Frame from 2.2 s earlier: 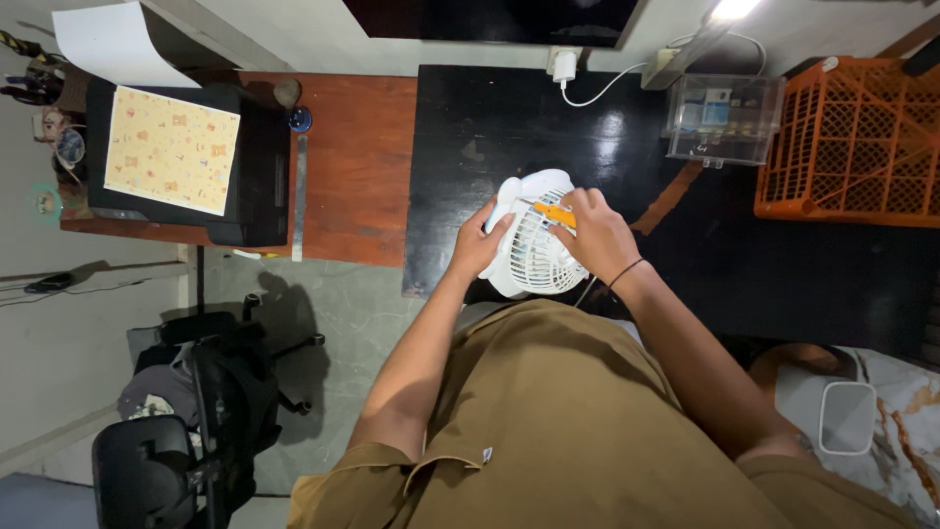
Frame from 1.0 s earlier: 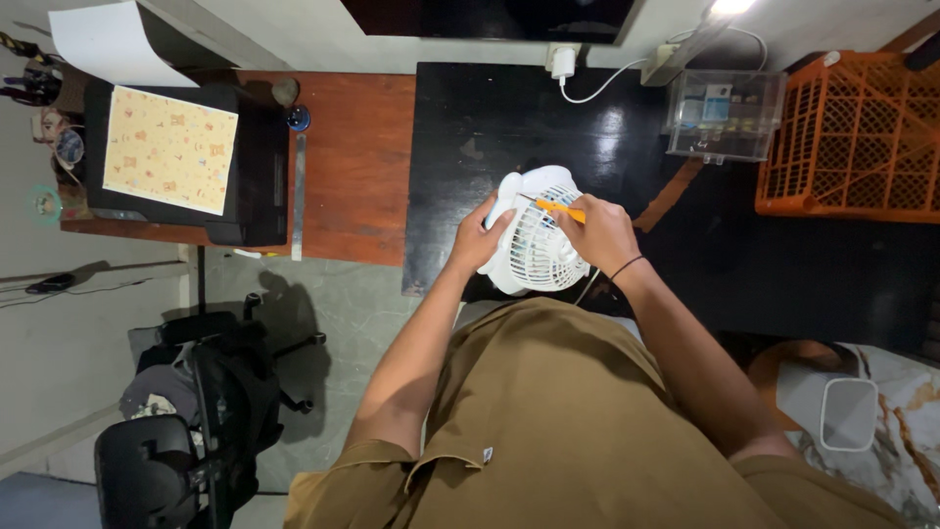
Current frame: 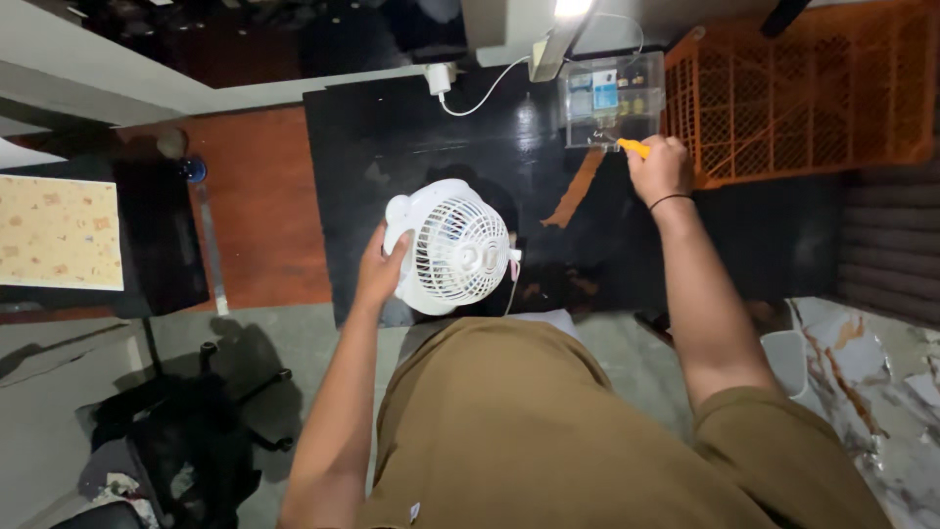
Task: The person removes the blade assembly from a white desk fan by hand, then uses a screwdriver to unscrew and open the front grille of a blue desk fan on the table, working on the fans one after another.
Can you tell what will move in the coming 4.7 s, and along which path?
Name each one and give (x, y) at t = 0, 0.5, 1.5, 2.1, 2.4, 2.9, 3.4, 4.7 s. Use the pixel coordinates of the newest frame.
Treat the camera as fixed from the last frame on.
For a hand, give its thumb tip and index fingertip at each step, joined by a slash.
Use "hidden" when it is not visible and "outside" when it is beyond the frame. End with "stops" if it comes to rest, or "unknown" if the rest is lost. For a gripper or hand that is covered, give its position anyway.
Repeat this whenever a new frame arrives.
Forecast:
orange-handled screwdriver: (630, 145) (617, 145) (529, 212) (477, 250) (477, 250) (471, 252) (462, 255) (487, 258)
left hand: (406, 237)/(396, 216) (408, 239)/(381, 218) (431, 245)/(429, 232) (430, 242)/(429, 232) (430, 242)/(432, 233) (428, 241)/(433, 234) (433, 245)/(437, 239) (418, 271)/(405, 246)
right hand: (629, 147)/(641, 142) (615, 147)/(628, 142) (536, 221)/(546, 215) (483, 256)/(493, 246) (485, 261)/(492, 244) (480, 264)/(484, 245) (480, 263)/(469, 253) (495, 268)/(498, 251)

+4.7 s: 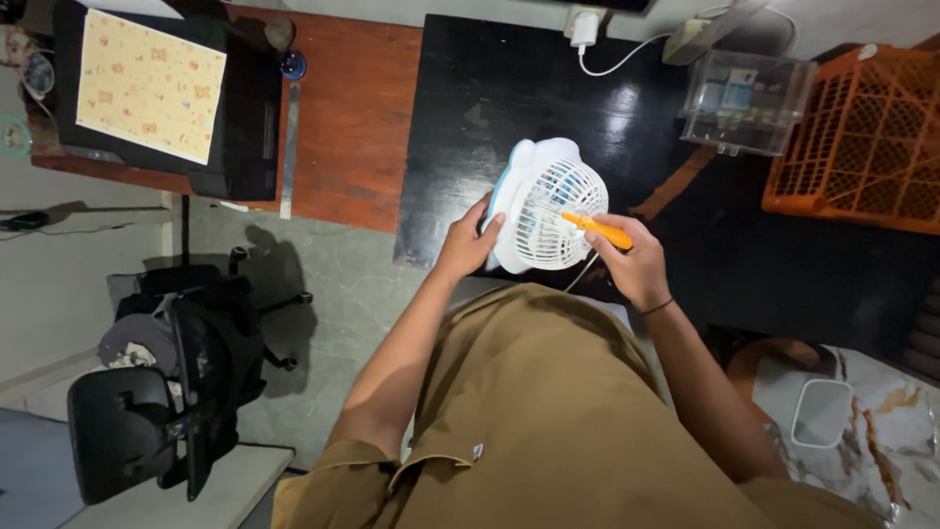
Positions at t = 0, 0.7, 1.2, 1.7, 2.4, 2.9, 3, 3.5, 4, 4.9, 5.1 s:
orange-handled screwdriver: (585, 223) (548, 257) (538, 255) (533, 255) (531, 243) (531, 245) (532, 246) (533, 249) (532, 234) stops
right hand: (592, 235)/(598, 220) (555, 268)/(561, 254) (548, 267)/(553, 251) (543, 268)/(546, 253) (540, 256)/(539, 239) (536, 260)/(543, 243) (536, 259)/(547, 245) (535, 262)/(551, 247) (533, 248)/(546, 232) (535, 245)/(545, 230) (537, 241)/(548, 232)

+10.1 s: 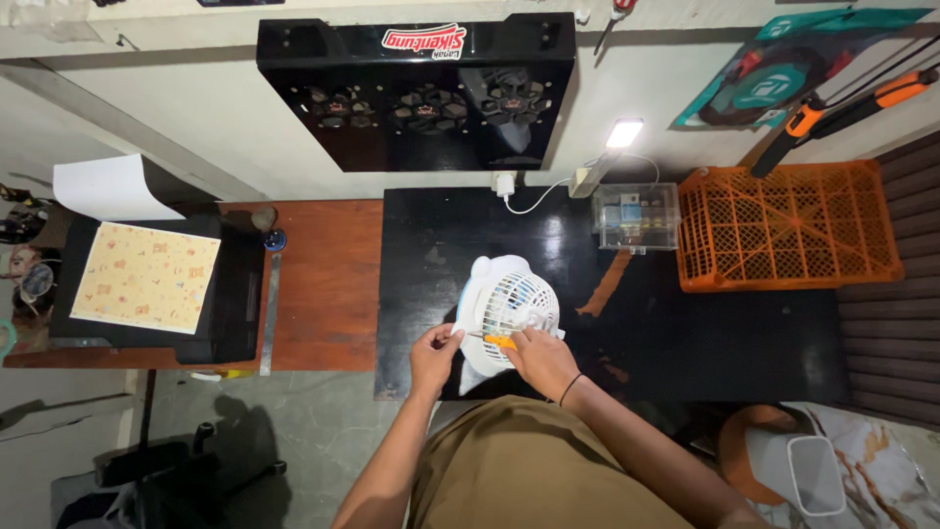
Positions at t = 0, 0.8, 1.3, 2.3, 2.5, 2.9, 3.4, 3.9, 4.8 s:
orange-handled screwdriver: (496, 339) (495, 343) (496, 344) (502, 341) (498, 342) (497, 340) (499, 344) (526, 299) (511, 279)
left hand: (461, 333)/(457, 328) (461, 335)/(457, 329) (462, 334)/(456, 329) (467, 333)/(461, 329) (464, 331)/(457, 326) (461, 332)/(457, 329) (479, 303)/(460, 281) (482, 280)/(473, 266) (481, 280)/(472, 268)
right hand: (503, 351)/(516, 343) (500, 349)/(515, 350) (499, 354)/(516, 350) (505, 353)/(519, 339) (505, 354)/(514, 340) (501, 348)/(514, 340) (503, 355)/(513, 343) (530, 310)/(541, 301) (527, 289)/(521, 280)

